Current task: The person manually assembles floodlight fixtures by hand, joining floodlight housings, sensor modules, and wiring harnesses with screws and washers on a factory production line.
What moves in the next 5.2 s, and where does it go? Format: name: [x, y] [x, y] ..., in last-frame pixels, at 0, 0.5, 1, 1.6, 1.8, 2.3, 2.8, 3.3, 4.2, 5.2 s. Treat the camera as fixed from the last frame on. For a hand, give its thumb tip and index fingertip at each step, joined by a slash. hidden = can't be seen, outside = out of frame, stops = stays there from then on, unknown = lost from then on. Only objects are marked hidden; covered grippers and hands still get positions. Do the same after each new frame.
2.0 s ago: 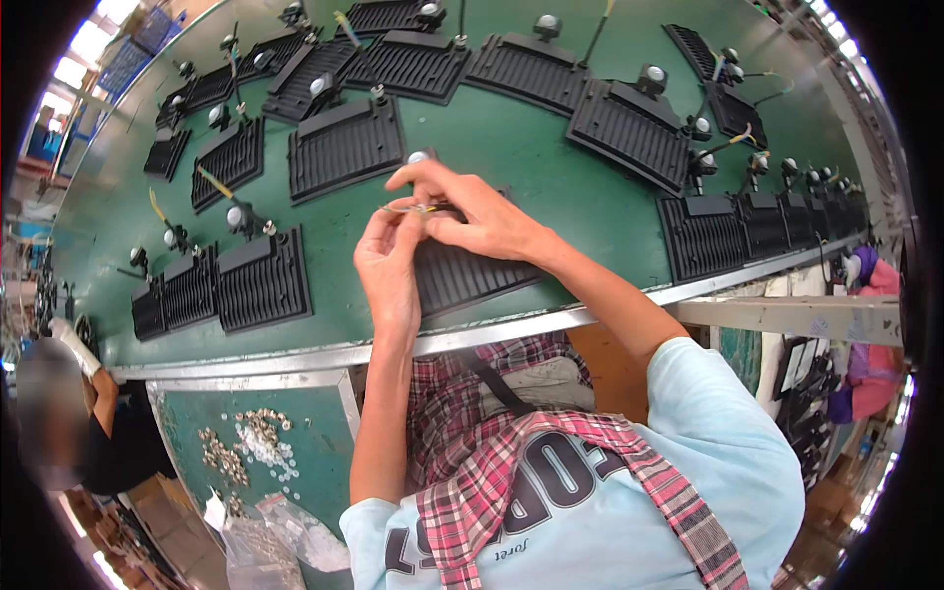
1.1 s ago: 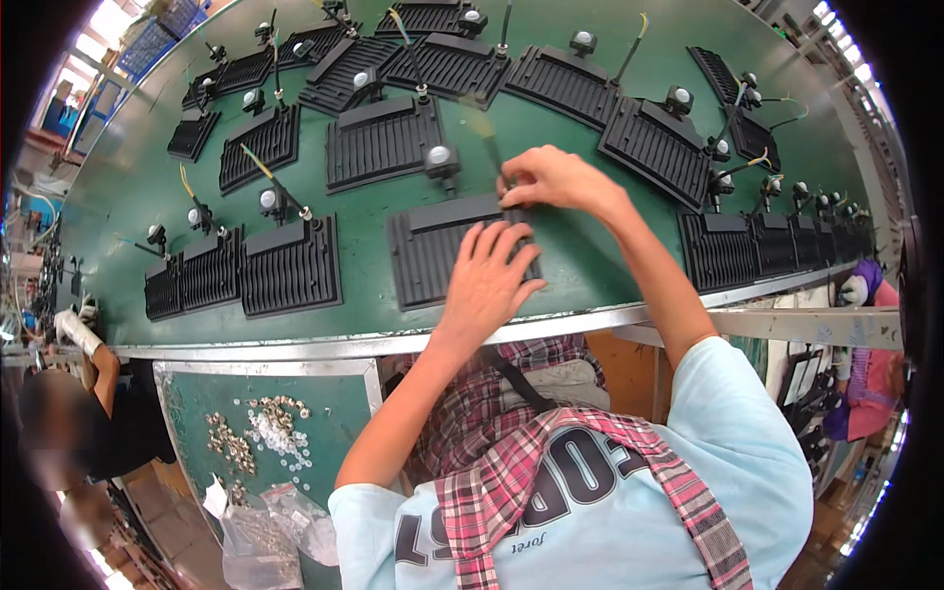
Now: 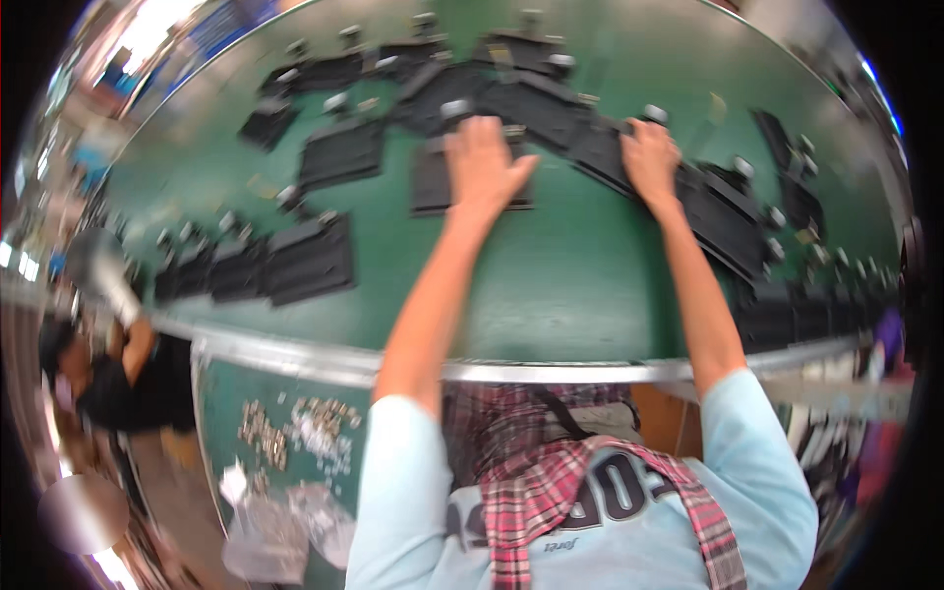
black floodlight with sensor: [469, 174] [420, 273] [397, 294] stops
black floodlight with sensor: [619, 156] [598, 263] [575, 305] [533, 329] [523, 317] [529, 317] [556, 315] [564, 318] [525, 323] [525, 324]
left hand: [524, 162]/[492, 127] [472, 265]/[449, 222] [465, 271]/[462, 241] [546, 240]/[549, 230] [386, 302]/[383, 290] [282, 389]/[278, 388] [440, 277]/[433, 255] [484, 268]/[479, 245] [378, 387]/[371, 379] [345, 413]/[337, 408]
right hand: [624, 137]/[632, 124] [586, 247]/[593, 219] [634, 218]/[624, 216] [564, 239]/[549, 241] [551, 236]/[540, 244] [541, 250]/[534, 261] [533, 268]/[525, 271] [528, 270]/[519, 270] [550, 249]/[543, 261] [551, 248]/[544, 263]

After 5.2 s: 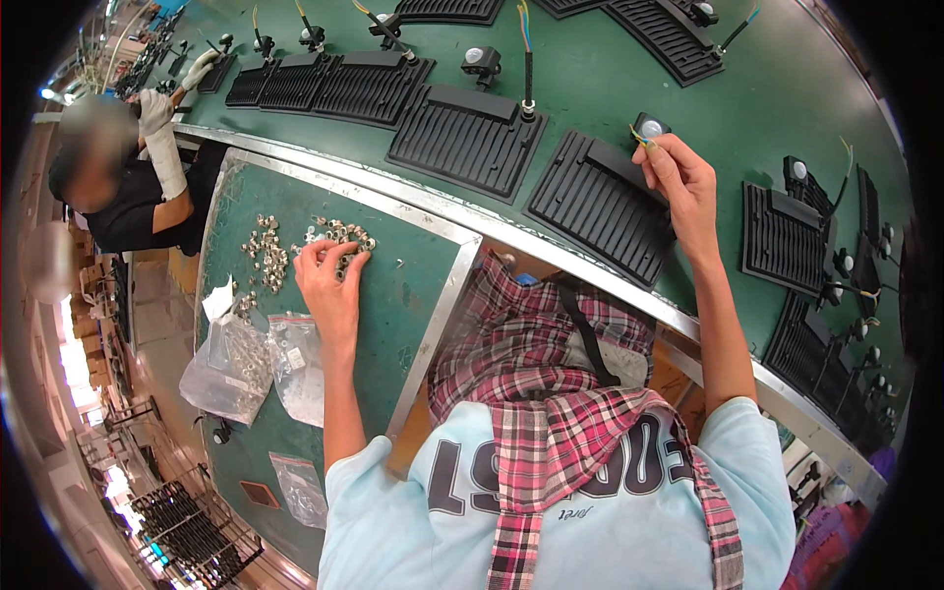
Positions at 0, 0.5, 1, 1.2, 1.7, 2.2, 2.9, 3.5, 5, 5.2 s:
black floodlight with sensor: [605, 206] [620, 209] [626, 220] [625, 219] [626, 219] [625, 215] [582, 184] [431, 116] stops
black floodlight with sensor: [782, 239] [782, 239] [782, 239] [782, 239] [782, 239] [782, 239] [782, 239] [688, 204] [590, 186] [596, 187]
metal cable gland nut: hidden hidden [582, 148] [586, 150] [584, 147] [640, 156] [663, 177] [474, 91] [490, 84] [490, 84]
left hand: [357, 255]/[350, 247] [444, 190]/[444, 184] [573, 151]/[574, 134] [581, 151]/[570, 121] [582, 151]/[571, 117] [641, 166]/[628, 116] [641, 241]/[652, 178] [470, 133]/[466, 89] [355, 272]/[350, 267] [430, 212]/[425, 205]
right hand: [650, 149]/[636, 163] [627, 168]/[615, 174] [614, 167]/[607, 166] [614, 166]/[606, 165] [615, 166]/[605, 160] [658, 153]/[639, 138] [692, 203]/[696, 187] [716, 218]/[748, 211] [602, 138]/[597, 142] [600, 149]/[599, 156]

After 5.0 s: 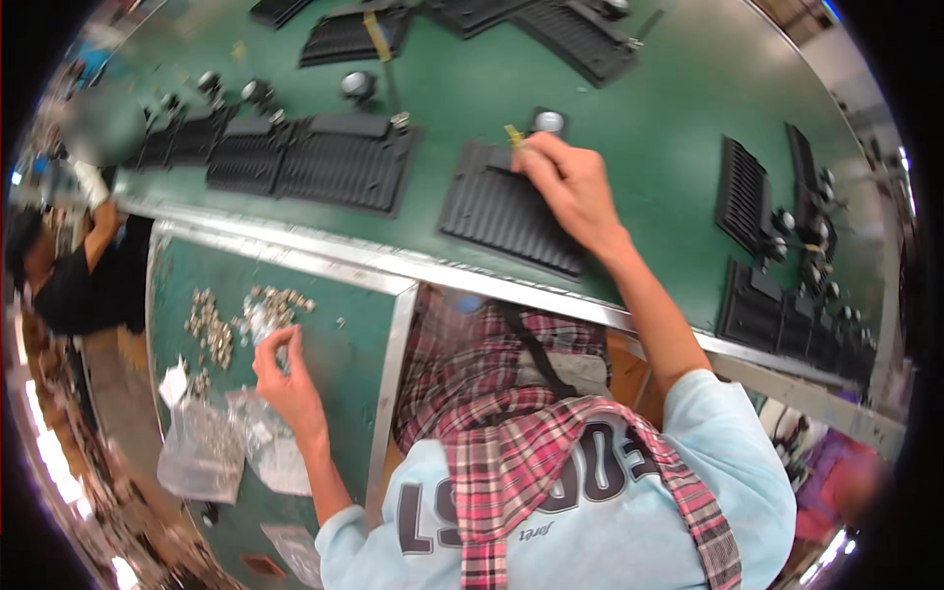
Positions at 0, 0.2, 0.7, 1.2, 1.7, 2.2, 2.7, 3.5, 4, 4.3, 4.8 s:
black floodlight with sensor: [516, 209] [529, 209] [546, 206] [540, 208] [538, 206] [520, 216] [515, 216] [536, 210] stops
metal cable gland nut: hidden hidden hidden hidden hidden hidden hidden [453, 178] [479, 194] [482, 192] [496, 178]
white sealing washer: hidden hidden [476, 185] [489, 206] [481, 194] hidden hidden hidden hidden hidden hidden
left hand: [298, 336]/[293, 332] [360, 265]/[354, 259] [472, 184]/[476, 177] [481, 200]/[487, 194] [475, 196]/[479, 185] [497, 207]/[494, 191] [311, 308]/[304, 301] [446, 173]/[455, 165] [460, 179]/[471, 186] [471, 181]/[473, 185] [495, 174]/[488, 170]
right hand: [522, 159]/[518, 162] [522, 170]/[522, 177] [518, 197]/[523, 206] [514, 212]/[507, 218] [507, 204]/[509, 207] [522, 187]/[507, 165] [519, 174]/[512, 175] [502, 186]/[496, 181] [501, 200]/[497, 199] [502, 200]/[493, 198] [511, 194]/[496, 187]

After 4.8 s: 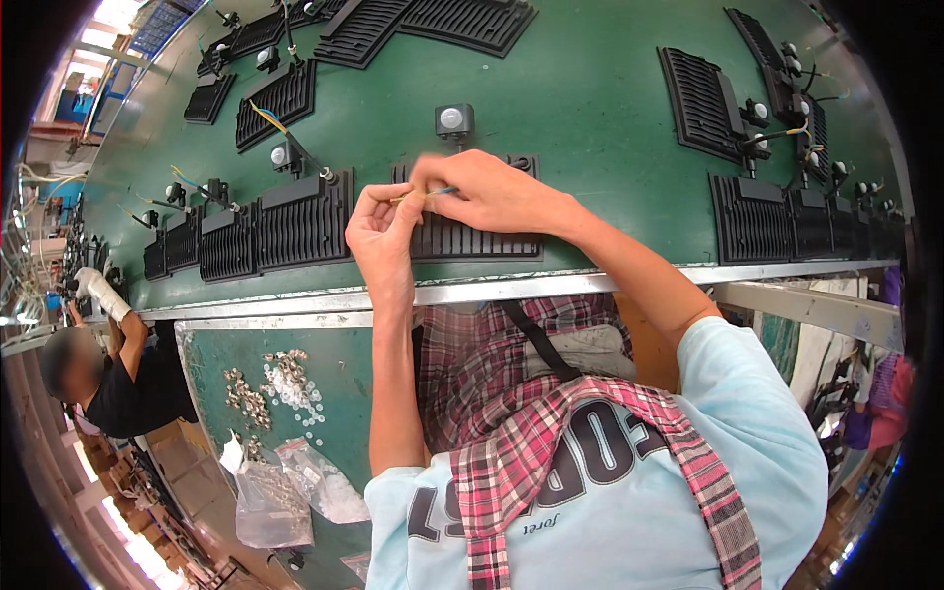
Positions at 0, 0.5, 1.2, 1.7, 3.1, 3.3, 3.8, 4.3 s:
black floodlight with sensor: [466, 208] [464, 205] [462, 210] [391, 206] [301, 223] stops
black floodlight with sensor: [701, 105] [701, 105] [701, 105] [662, 119] [479, 225] [437, 233] [423, 249] [423, 247]
metal cable gland nut: [417, 195] [529, 109] [515, 154] [449, 141] [313, 170] stops
left hand: [416, 191]/[413, 189] [533, 231]/[509, 181] [525, 225]/[520, 177] [472, 209]/[457, 167] [461, 203]/[453, 171] [443, 152]/[457, 133] [347, 225]/[348, 213] [269, 362]/[266, 365]
right hand: [437, 204]/[425, 201] [527, 113]/[514, 109] [534, 156]/[536, 140] [662, 83]/[679, 70] [485, 120]/[485, 168] [463, 151]/[485, 191] [435, 170]/[442, 179] [425, 171]/[434, 181]

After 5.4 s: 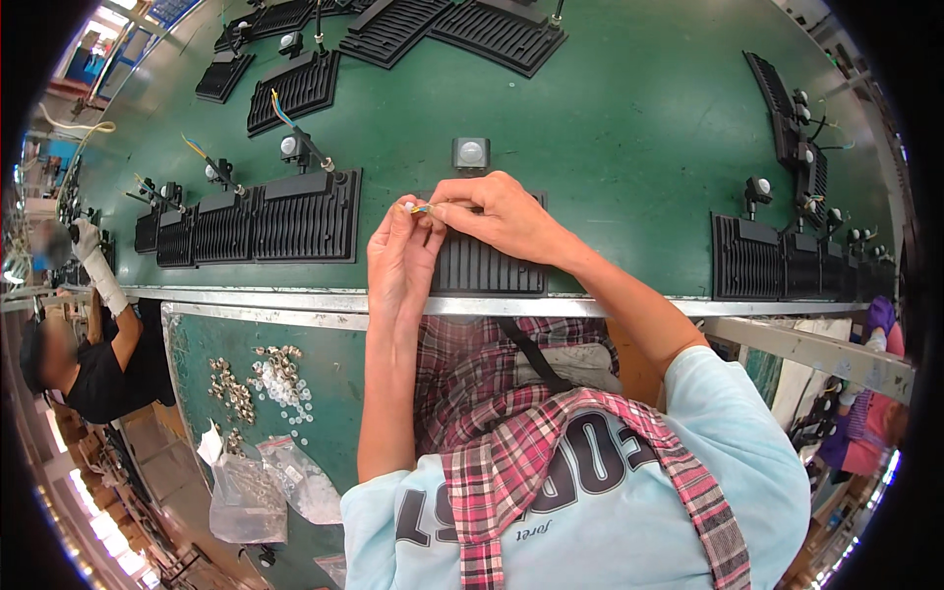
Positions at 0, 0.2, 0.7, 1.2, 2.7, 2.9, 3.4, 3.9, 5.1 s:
black floodlight with sensor: [479, 246] [480, 246] [470, 249] [469, 241] [477, 242] [456, 243] [408, 231] [320, 215] [324, 218]
black floodlight with sensor: hidden hidden hidden hidden [652, 251] [652, 251] [611, 246] [600, 246] [439, 241]
metal cable gland nut: hidden hidden hidden hidden [511, 164] [529, 170] [463, 185] [361, 172] [357, 171]
white sealing washer: [409, 206] [413, 206] [450, 194] hidden hidden hidden hidden hidden hidden
left hand: [395, 207]/[412, 199] [400, 208]/[417, 200] [441, 209]/[437, 194] [260, 348]/[254, 342] [482, 209]/[468, 176] [522, 260]/[517, 219] [458, 240]/[467, 202] [399, 232]/[395, 190] [294, 319]/[290, 310]
right hand: [435, 213]/[434, 217] [434, 212]/[433, 216] [454, 210]/[430, 183] [449, 194]/[446, 197] [506, 185]/[487, 160] [524, 181]/[513, 170] [660, 185]/[667, 164] [596, 139]/[583, 144] [446, 197]/[445, 199]

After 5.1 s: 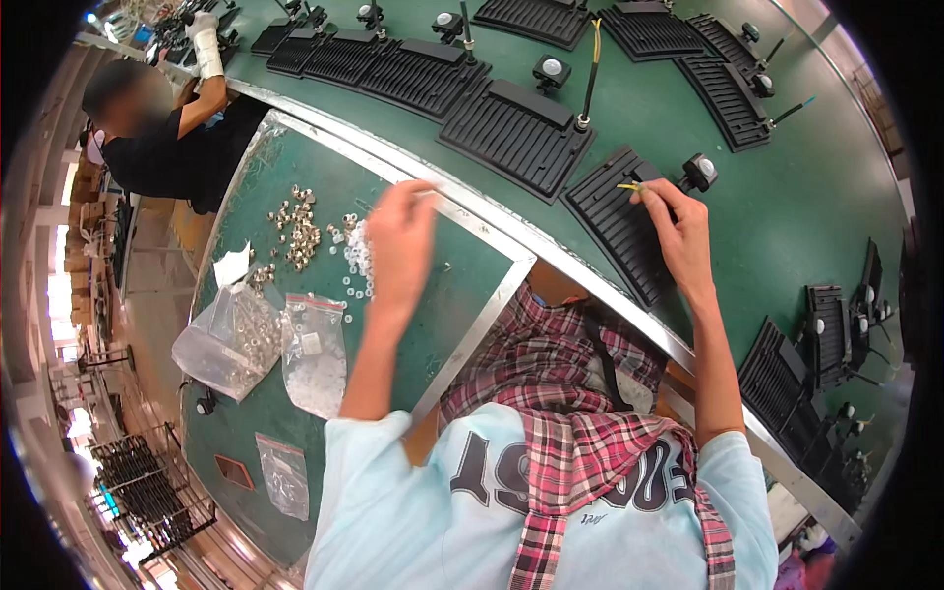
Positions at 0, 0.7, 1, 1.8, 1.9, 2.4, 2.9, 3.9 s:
black floodlight with sensor: [627, 224] [644, 223] [651, 228] [653, 229] [649, 228] [632, 223] [637, 226] [655, 229]
white sealing washer: hidden hidden [589, 195] [613, 204] [617, 205] hidden hidden hidden
left hand: [438, 199]/[435, 188] [369, 218]/[367, 208] [584, 195]/[583, 184] [608, 206]/[609, 194] [614, 207]/[615, 194] [420, 225]/[418, 215] [420, 234]/[416, 226] [582, 196]/[589, 187]
right hand: [645, 195]/[639, 195] [641, 196]/[635, 195] [634, 203]/[628, 198] [624, 219]/[621, 210] [628, 222]/[624, 203] [628, 212]/[626, 199] stops

